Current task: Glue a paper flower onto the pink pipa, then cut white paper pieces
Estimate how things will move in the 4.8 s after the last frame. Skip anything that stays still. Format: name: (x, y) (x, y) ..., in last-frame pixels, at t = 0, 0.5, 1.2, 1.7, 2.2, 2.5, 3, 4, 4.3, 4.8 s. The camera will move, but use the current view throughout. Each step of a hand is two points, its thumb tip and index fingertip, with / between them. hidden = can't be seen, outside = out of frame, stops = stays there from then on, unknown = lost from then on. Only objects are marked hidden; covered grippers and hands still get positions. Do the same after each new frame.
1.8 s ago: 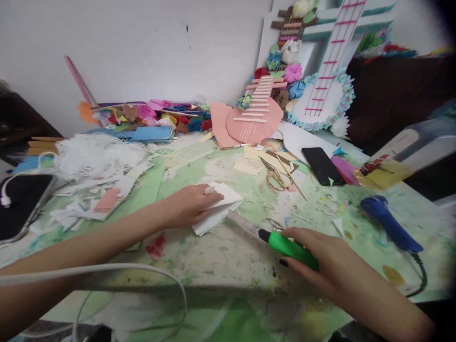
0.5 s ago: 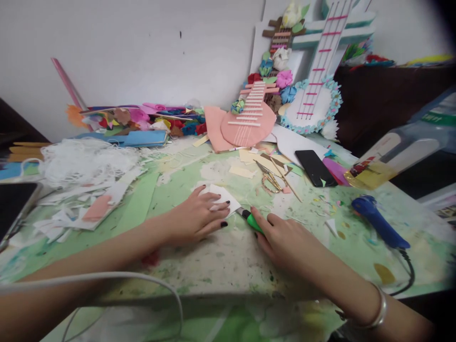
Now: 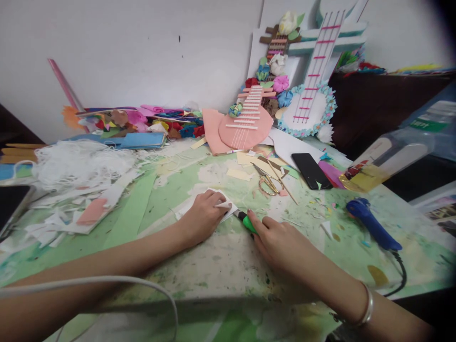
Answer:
green-handled knife: (247, 222) (252, 221) (256, 221) (257, 223) (256, 225) (257, 227) (253, 226) (247, 220) (245, 218) (249, 217)
stack of folded white paper: (214, 203) (212, 203) (213, 205) (216, 205) (208, 207) (208, 214) (209, 209) (217, 206) stops
left hand: (226, 211)/(231, 210) (225, 211)/(229, 211) (228, 217)/(228, 214) (223, 217)/(226, 210) (215, 209)/(222, 207) (218, 198)/(222, 200) (232, 191)/(234, 197) (225, 212)/(219, 193) stops
right hand: (263, 234)/(248, 213) (265, 230)/(251, 211) (263, 229)/(251, 211) (265, 232)/(252, 213) (264, 237)/(252, 214) (266, 236)/(252, 215) (261, 238)/(248, 215) (255, 231)/(252, 225) (256, 228)/(249, 219) (256, 227)/(251, 217)

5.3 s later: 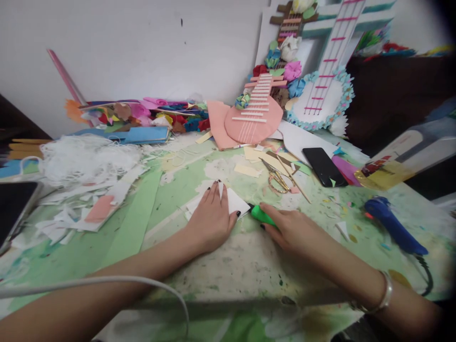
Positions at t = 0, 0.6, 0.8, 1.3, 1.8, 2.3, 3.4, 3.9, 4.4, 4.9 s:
green-handled knife: (261, 215) (257, 212) (263, 217) (257, 213) (257, 211) (264, 214) (286, 197) (308, 209) stops
stack of folded white paper: (227, 202) (225, 202) (226, 203) (226, 204) (226, 203) (225, 204) (219, 196) (195, 156) (214, 186) (204, 168)
left hand: (235, 212)/(225, 187) (235, 212)/(225, 187) (236, 213)/(225, 187) (236, 213)/(226, 187) (236, 213)/(225, 188) (237, 213)/(226, 188) (225, 200)/(229, 203) (202, 145)/(206, 149) (228, 172)/(227, 181) (210, 159)/(213, 163)
right hand: (266, 224)/(262, 214) (267, 223)/(260, 214) (266, 225)/(262, 215) (267, 222)/(261, 213) (265, 219)/(259, 211) (269, 221)/(264, 211) (290, 200)/(289, 193) (227, 208)/(235, 191) (225, 183)/(229, 187) (241, 178)/(242, 177)

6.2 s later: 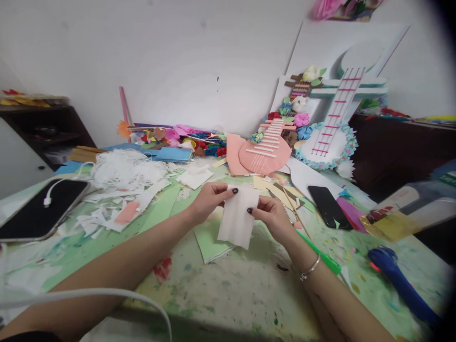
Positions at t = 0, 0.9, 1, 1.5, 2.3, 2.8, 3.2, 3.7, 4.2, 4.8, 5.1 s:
light green paper piece: (213, 242) (213, 242) (213, 242) (213, 242) (221, 238) (202, 200) (192, 201) stops
white paper piece: (239, 216) (237, 204) (236, 203) (239, 205) (261, 191) (264, 189) (264, 190) (269, 190) (264, 194) (250, 199) (280, 186)
white paper sheet: hidden hidden hidden hidden (233, 247) (233, 247) (227, 234) (221, 193) (218, 186) (234, 209) (230, 200)
left hand: (239, 191)/(238, 197) (236, 201)/(228, 204) (236, 200)/(227, 204) (238, 199)/(227, 203) (229, 223)/(230, 213) (207, 187)/(206, 185) (227, 230)/(224, 218) (220, 191)/(218, 190) (218, 184)/(218, 181) (236, 210)/(242, 204) (227, 200)/(229, 195)
right hand: (248, 210)/(249, 211) (248, 202)/(251, 206) (246, 204)/(250, 206) (243, 211)/(246, 205) (263, 197)/(265, 192) (268, 194)/(271, 192) (267, 194)/(269, 191) (273, 194)/(274, 189) (264, 198)/(265, 188) (247, 209)/(243, 201) (276, 193)/(277, 188)

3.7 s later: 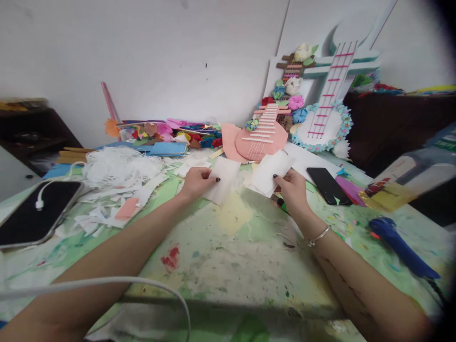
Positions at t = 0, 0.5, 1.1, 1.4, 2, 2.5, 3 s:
green-handled knife: (281, 202) (281, 202) (281, 202) (281, 202) (281, 202) (297, 207) (304, 198)
white paper piece: (269, 174) (265, 178) (252, 183) (280, 167) (277, 179) stops
white paper sheet: (222, 180) (218, 173) (237, 192) (232, 185) (218, 185) (217, 180) (226, 184)
left hand: (220, 179)/(217, 178) (217, 172)/(217, 169) (239, 194)/(244, 188) (229, 187)/(229, 182) (222, 184)/(215, 174) (219, 177)/(214, 170) (225, 177)/(225, 175)
right hand: (273, 177)/(274, 172) (265, 181)/(266, 172) (250, 192)/(245, 186) (277, 174)/(277, 170) (284, 190)/(293, 190) (283, 199)/(287, 196) (265, 182)/(260, 179)

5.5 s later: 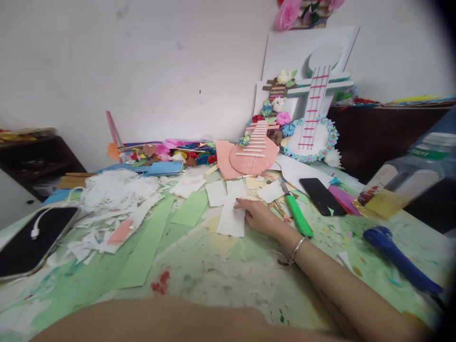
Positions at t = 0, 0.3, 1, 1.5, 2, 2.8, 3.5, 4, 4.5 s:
right hand: (248, 214)/(232, 210) (245, 212)/(230, 206) (240, 227)/(233, 232) (239, 231)/(235, 235) (237, 232)/(234, 233) (238, 229)/(235, 230) stops

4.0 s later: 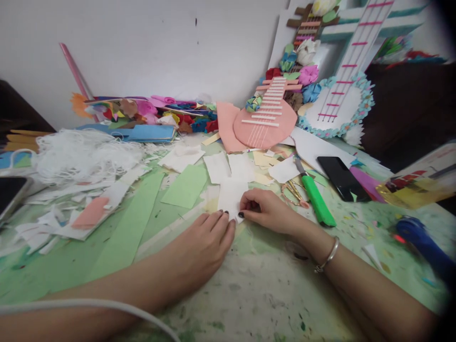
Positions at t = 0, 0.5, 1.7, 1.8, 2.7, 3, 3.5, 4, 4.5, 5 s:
left hand: (220, 244)/(234, 226) (221, 245)/(234, 229) (213, 252)/(240, 229) (213, 253)/(241, 230) (215, 252)/(244, 225) (217, 250)/(245, 226) (217, 250)/(246, 226) (217, 248)/(246, 226) (227, 213)/(230, 207) (228, 211)/(225, 212)
right hand: (244, 213)/(243, 214) (245, 212)/(244, 214) (244, 212)/(243, 214) (244, 212)/(243, 214) (246, 212)/(243, 214) (246, 212)/(245, 208) (250, 209)/(249, 207) (256, 208)/(250, 205) (256, 236)/(237, 233) (257, 240)/(233, 231)

